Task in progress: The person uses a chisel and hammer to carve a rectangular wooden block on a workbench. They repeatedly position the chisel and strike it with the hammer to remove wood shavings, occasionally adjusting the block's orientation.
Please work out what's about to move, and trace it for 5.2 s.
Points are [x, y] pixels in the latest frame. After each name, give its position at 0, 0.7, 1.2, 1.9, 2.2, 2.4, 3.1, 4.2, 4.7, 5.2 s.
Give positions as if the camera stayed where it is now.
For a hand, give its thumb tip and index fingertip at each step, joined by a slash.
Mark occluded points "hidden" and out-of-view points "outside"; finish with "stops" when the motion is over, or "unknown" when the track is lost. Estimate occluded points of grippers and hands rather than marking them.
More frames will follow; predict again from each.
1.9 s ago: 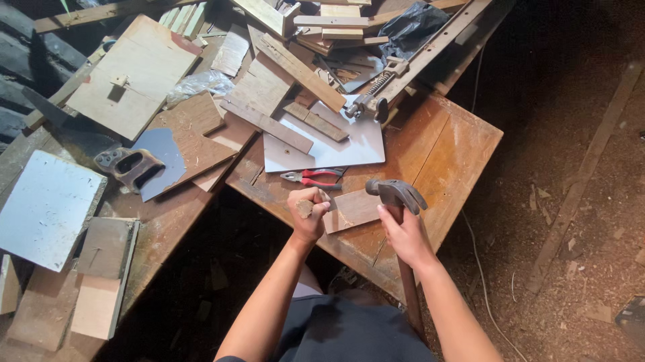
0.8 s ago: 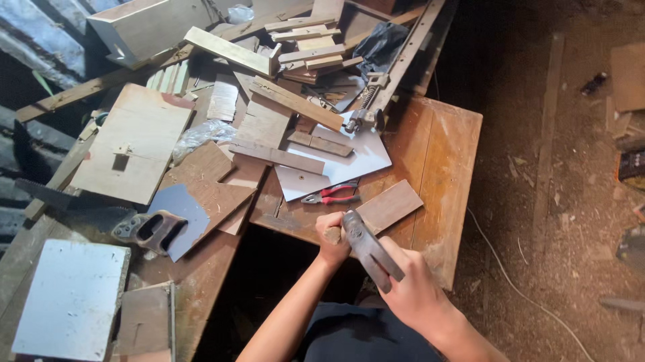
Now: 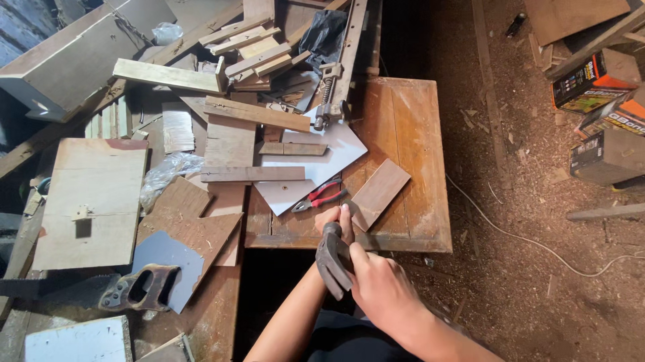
wood-handled chisel: [339, 222] [339, 223] [339, 212] [395, 211] [388, 204] [381, 201] stops
claw hammer: [361, 277] [361, 292] [422, 240] [467, 209] [468, 210] [467, 209] [462, 205] [463, 192] [476, 183] [465, 188]
left hand: [346, 205]/[340, 226] [345, 204]/[341, 223] [354, 198]/[341, 215] [424, 203]/[417, 204] [417, 195]/[406, 196] [411, 190]/[401, 187] [410, 185]/[399, 188] [412, 188]/[406, 187] [405, 184]/[393, 192] [401, 184]/[392, 189]
right hand: [351, 282]/[355, 266] [340, 281]/[344, 260] [397, 227]/[397, 221] [438, 191]/[439, 194] [438, 199]/[438, 202] [437, 199]/[438, 203] [435, 200]/[437, 206] [445, 189]/[447, 196] [453, 180]/[457, 190] [449, 189]/[462, 197]

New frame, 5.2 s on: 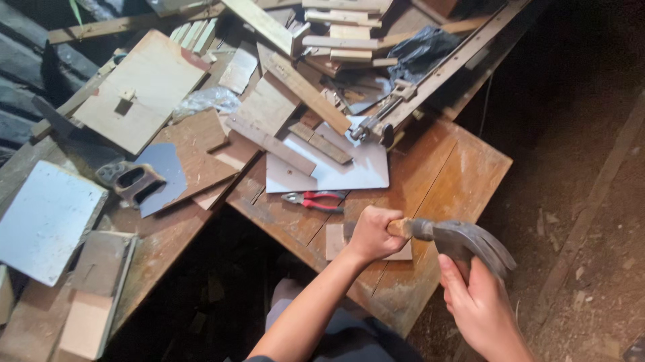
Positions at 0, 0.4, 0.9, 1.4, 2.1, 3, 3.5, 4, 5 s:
wood-handled chisel: [379, 228] [382, 228] [381, 227] [376, 228] [361, 222] [309, 222] [336, 222] [318, 220] [316, 226]
claw hammer: [470, 277] [513, 282] [488, 276] [479, 276] [450, 269] [378, 234] stops
rectangular wooden block: [368, 241] [368, 241] [368, 241] [368, 241] [368, 241] [360, 226] [365, 220] stops
left hand: [409, 227]/[396, 225] [411, 228]/[398, 228] [411, 226]/[397, 226] [409, 227]/[393, 228] [386, 221]/[374, 222] [320, 214]/[314, 225] [354, 218]/[340, 221] [329, 210]/[320, 220] [328, 214]/[325, 223]
right hand: [451, 265]/[461, 283] [474, 249]/[473, 273] [459, 255]/[454, 265] [450, 255]/[453, 275] [430, 242]/[436, 262] [365, 228]/[370, 224] [363, 227]/[374, 223] [365, 227]/[371, 221] [362, 226]/[371, 226]

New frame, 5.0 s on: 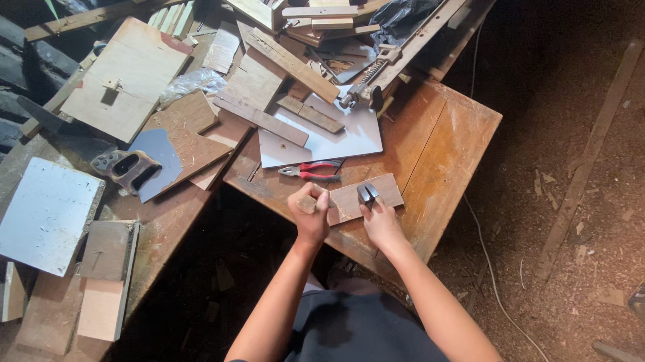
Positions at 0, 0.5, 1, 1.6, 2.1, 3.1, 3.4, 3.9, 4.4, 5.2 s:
wood-handled chisel: [315, 206] [372, 248] [373, 262] [313, 233] [295, 239] [294, 226] [301, 225] [303, 210] [312, 187] [301, 195]
claw hammer: [375, 211] [377, 210] [378, 212] [374, 197] [359, 202] [364, 204] [369, 203] [381, 206] [382, 218] [406, 222]
rectangular wooden block: [362, 199] [359, 201] [359, 203] [356, 203] [343, 207] [350, 216] [350, 216] [345, 226] [345, 226] [376, 208]
left hand: [326, 193]/[323, 203] [408, 266]/[388, 264] [406, 275]/[390, 280] [325, 223]/[317, 239] [306, 223]/[303, 239] [299, 213]/[300, 228] [307, 214]/[308, 231] [304, 193]/[312, 209] [319, 167]/[320, 185] [308, 190]/[306, 191]
right hand: [361, 205]/[370, 205] [365, 207]/[371, 201] [365, 208]/[369, 201] [359, 219]/[369, 185] [341, 223]/[362, 199] [331, 217]/[368, 198] [339, 213]/[370, 201] [363, 204]/[374, 205] [358, 213]/[365, 205] [378, 234]/[381, 196]

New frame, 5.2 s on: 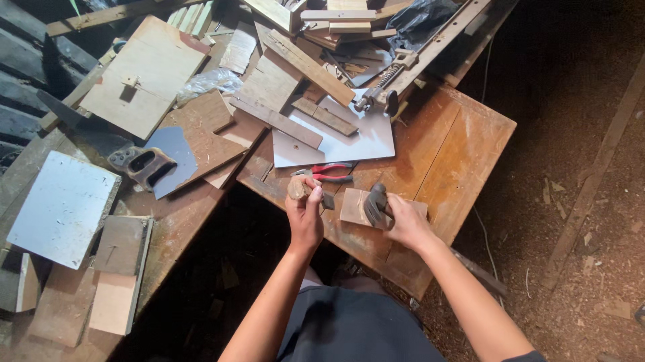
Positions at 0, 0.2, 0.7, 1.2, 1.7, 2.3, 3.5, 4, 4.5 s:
wood-handled chisel: [311, 194] [320, 199] [332, 193] [323, 184] [315, 182] [318, 184] [323, 190] [322, 186] [333, 190]
claw hammer: [411, 226] [403, 223] [408, 230] [398, 239] [379, 246] [366, 241] [377, 233] [336, 224] [306, 210]
rectangular wooden block: [382, 211] [371, 210] [369, 205] stops
left hand: [319, 190]/[317, 191] [326, 192]/[324, 191] [344, 185]/[344, 182] [330, 184]/[326, 184] [331, 184]/[322, 188] [326, 183]/[318, 187] [336, 188]/[322, 193] [342, 186]/[343, 189] [362, 178]/[345, 191]
right hand: [383, 237]/[387, 199] [376, 230]/[374, 196] [391, 205]/[383, 203] [379, 216]/[378, 222] [362, 221]/[366, 219] [350, 218]/[361, 212] [363, 219]/[367, 226] [316, 201]/[326, 186] [295, 201]/[307, 189]

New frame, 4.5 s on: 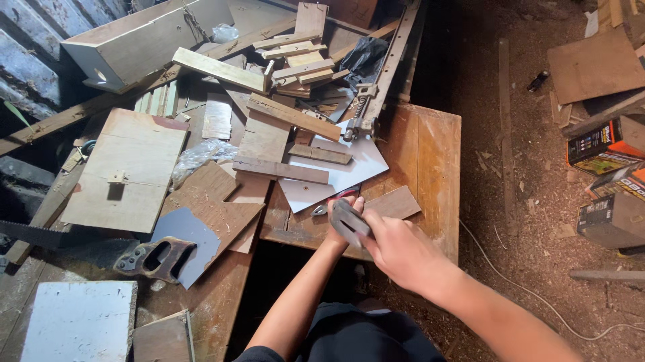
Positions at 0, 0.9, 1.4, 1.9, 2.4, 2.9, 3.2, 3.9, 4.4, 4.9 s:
wood-handled chisel: [340, 214] [335, 216] [338, 221] [340, 219] [347, 223] [351, 219] [352, 221] [343, 226] [338, 232] [341, 228]
claw hammer: [375, 238] [385, 223] [388, 223] [387, 222] [396, 240] [386, 286] [380, 290] [370, 288] stops
left hand: [363, 195]/[351, 212] [354, 209]/[353, 206] [347, 217]/[339, 227] [350, 218]/[340, 225] [358, 213]/[354, 222] [366, 210]/[356, 221] [366, 212]/[357, 222] [357, 219]/[348, 227] [354, 227]/[344, 235] [353, 222]/[345, 230]
right hand: [362, 234]/[365, 219] [361, 223]/[362, 217] [380, 222]/[383, 221] [379, 218]/[382, 215] [381, 240]/[377, 230] [364, 273]/[364, 253] [350, 278]/[355, 256] [341, 279]/[347, 265] [336, 281]/[344, 260] [339, 282]/[345, 268]

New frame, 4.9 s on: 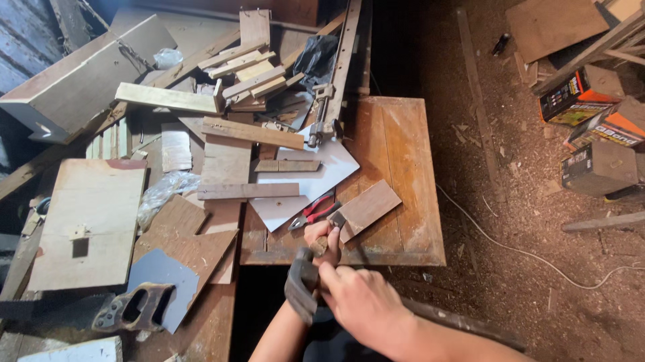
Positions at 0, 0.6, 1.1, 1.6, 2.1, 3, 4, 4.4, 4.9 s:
wood-handled chisel: [326, 235] [322, 236] [331, 226] [329, 227] [322, 234] [336, 232] [326, 212] [342, 214] [333, 209]
claw hammer: [361, 297] [352, 299] [369, 282] [372, 284] [370, 253] [365, 218] stops
left hand: [336, 227]/[330, 236] [335, 227]/[330, 236] [337, 228]/[335, 230] [339, 224]/[332, 237] [329, 227]/[332, 226] [346, 223]/[342, 234] [335, 200]/[328, 215] [354, 197]/[345, 211] [346, 194]/[337, 208]
right hand: [327, 295]/[331, 279] [323, 298]/[319, 271] [333, 292]/[335, 275] [335, 288]/[339, 271] [351, 253]/[351, 240] [356, 218]/[359, 209] stops

